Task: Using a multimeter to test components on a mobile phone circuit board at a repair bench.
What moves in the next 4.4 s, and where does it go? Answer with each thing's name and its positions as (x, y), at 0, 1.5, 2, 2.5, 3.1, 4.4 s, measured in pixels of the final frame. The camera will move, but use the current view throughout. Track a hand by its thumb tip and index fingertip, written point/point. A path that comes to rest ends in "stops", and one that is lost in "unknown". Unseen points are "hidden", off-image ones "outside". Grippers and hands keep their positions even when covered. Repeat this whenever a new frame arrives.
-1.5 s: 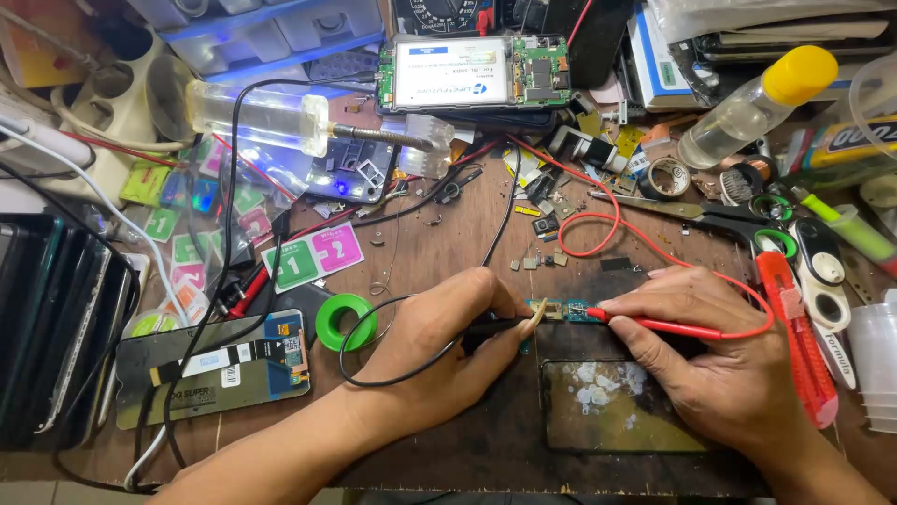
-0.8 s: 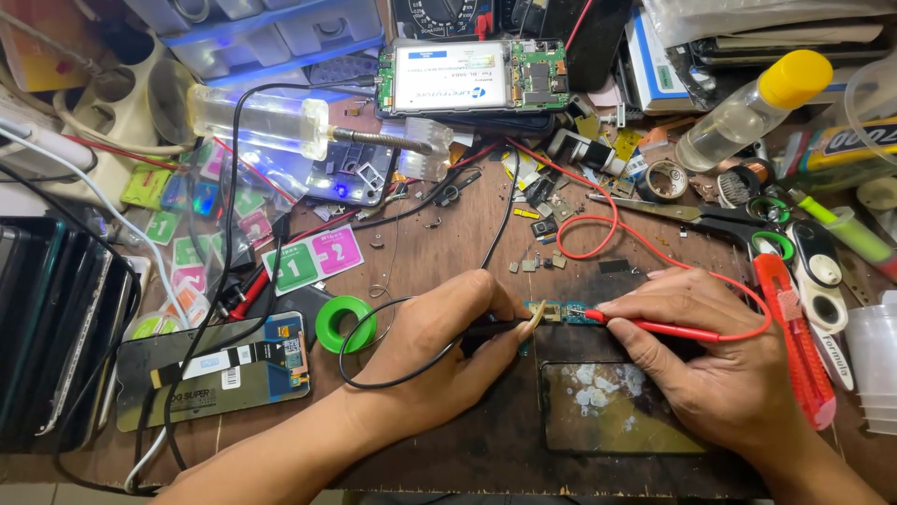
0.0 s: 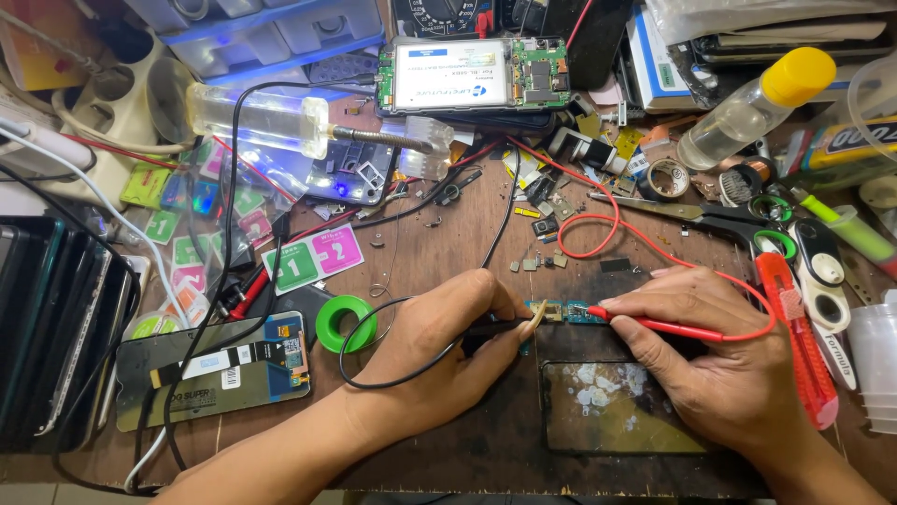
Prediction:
red multimeter probe: (656, 325) (664, 324) (682, 319) (673, 321) stops
right hand: (617, 321)/(607, 308) (624, 318)/(615, 309) (640, 310)/(626, 312) (633, 315)/(622, 314) stops

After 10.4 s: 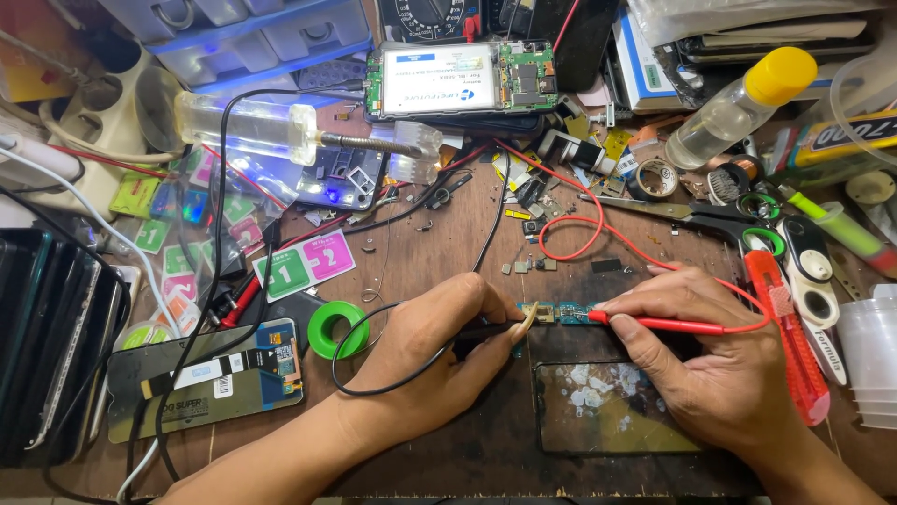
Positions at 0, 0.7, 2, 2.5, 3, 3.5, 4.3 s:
red multimeter probe: (656, 323) (651, 325) (668, 321) (683, 312) (679, 315) stops
right hand: (615, 320)/(604, 311) (611, 322)/(600, 313) (626, 314)/(614, 312) (646, 304)/(635, 310) (639, 309)/(628, 315) stops

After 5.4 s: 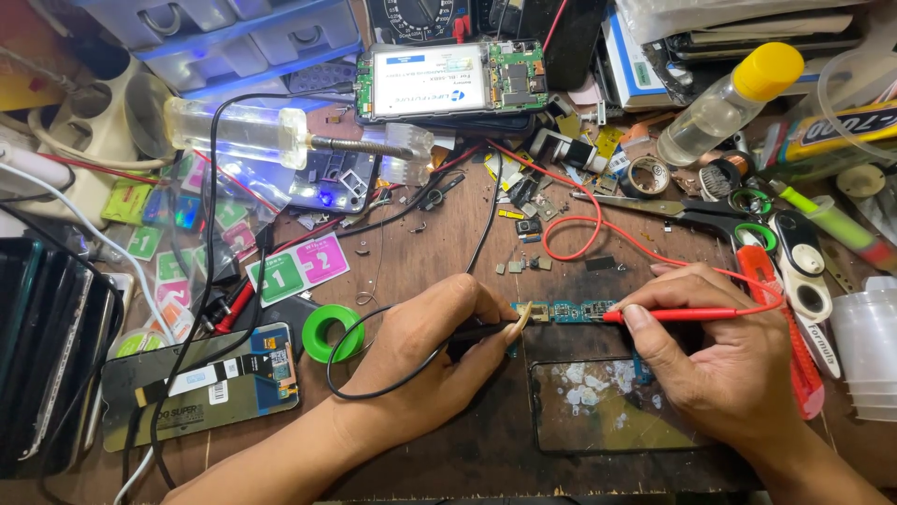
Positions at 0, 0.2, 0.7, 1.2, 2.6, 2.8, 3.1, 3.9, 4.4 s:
red multimeter probe: (671, 314) (671, 314) (671, 314) (680, 315) (675, 320) (674, 324) (661, 330) (662, 334) (665, 323)
right hand: (629, 310)/(619, 316) (631, 308)/(620, 316) (631, 308)/(620, 316) (639, 302)/(627, 311) (633, 315)/(626, 304) (631, 319)/(626, 306) (619, 325)/(609, 311) (622, 330)/(608, 318) (625, 318)/(612, 306)

